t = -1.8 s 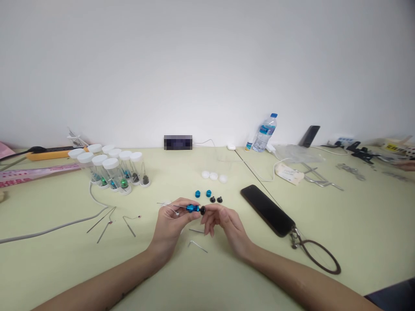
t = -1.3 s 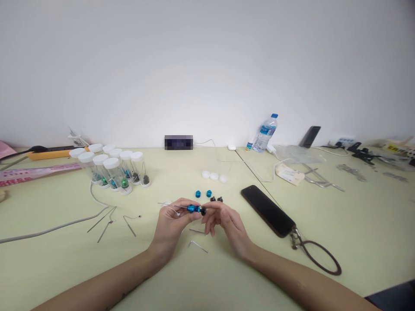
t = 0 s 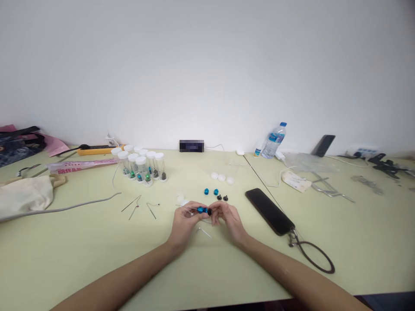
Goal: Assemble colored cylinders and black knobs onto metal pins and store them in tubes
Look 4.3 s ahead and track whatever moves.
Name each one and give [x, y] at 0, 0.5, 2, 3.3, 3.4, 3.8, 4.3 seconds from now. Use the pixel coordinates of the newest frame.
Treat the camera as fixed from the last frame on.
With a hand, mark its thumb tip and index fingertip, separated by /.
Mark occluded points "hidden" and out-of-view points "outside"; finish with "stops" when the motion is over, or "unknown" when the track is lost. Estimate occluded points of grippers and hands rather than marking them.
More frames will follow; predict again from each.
right hand: [223, 202]/[209, 211] [223, 200]/[209, 206] [224, 206]/[206, 204] [225, 206]/[208, 204] [224, 207]/[206, 206] [224, 207]/[208, 201] [224, 205]/[206, 210]

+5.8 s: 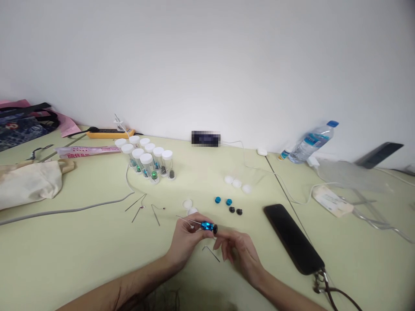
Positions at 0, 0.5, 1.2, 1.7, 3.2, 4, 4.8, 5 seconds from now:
blue cylinder assembly with black knob and metal pin: [207, 226] [208, 227] [213, 234] [218, 243] [217, 242] [217, 241] [219, 238] [215, 229]
left hand: [215, 233]/[212, 224] [216, 236]/[214, 226] [218, 243]/[218, 234] [221, 253]/[222, 242] [219, 247]/[219, 240] [219, 247]/[220, 238] [223, 246]/[223, 238] [220, 234]/[220, 228]
right hand: [238, 236]/[213, 232] [232, 239]/[217, 224] [230, 237]/[219, 238] [231, 235]/[227, 255] [228, 238]/[224, 250] [230, 236]/[227, 248] [235, 220]/[224, 231] [232, 222]/[224, 230]

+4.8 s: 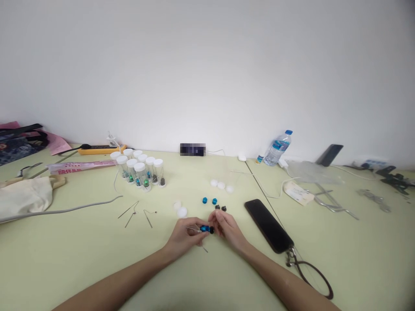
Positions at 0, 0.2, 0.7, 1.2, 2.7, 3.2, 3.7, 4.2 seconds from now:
blue cylinder assembly with black knob and metal pin: [205, 229] [202, 221] [198, 221] [192, 223] [193, 219] stops
thin L-shaped metal pin: [204, 248] [204, 248] [195, 240] hidden [197, 226] stops
left hand: [209, 234]/[209, 229] [205, 224]/[206, 220] [203, 225]/[203, 220] [197, 225]/[197, 220] [196, 222]/[197, 217] stops
right hand: [217, 211]/[210, 224] [215, 213]/[209, 222] [204, 247]/[201, 235] [200, 224]/[197, 226] [210, 221]/[201, 219] [209, 220]/[201, 214] [209, 219]/[201, 216] [209, 220]/[200, 218]

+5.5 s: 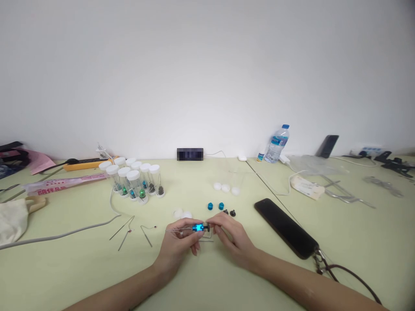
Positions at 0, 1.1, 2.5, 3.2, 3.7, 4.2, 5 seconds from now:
right hand: [218, 228]/[208, 226] [227, 228]/[233, 250] [213, 234]/[213, 237] [216, 232]/[207, 222] [219, 231]/[207, 220] [218, 228]/[207, 220] [220, 227]/[207, 222]

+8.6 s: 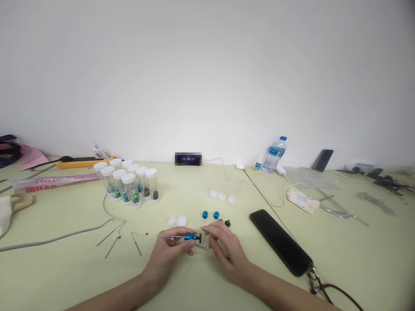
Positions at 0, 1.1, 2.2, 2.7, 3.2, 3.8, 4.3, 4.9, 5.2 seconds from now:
right hand: [214, 242]/[202, 231] [212, 242]/[202, 244] [219, 244]/[203, 235] [217, 247]/[200, 238] [218, 246]/[201, 234] stops

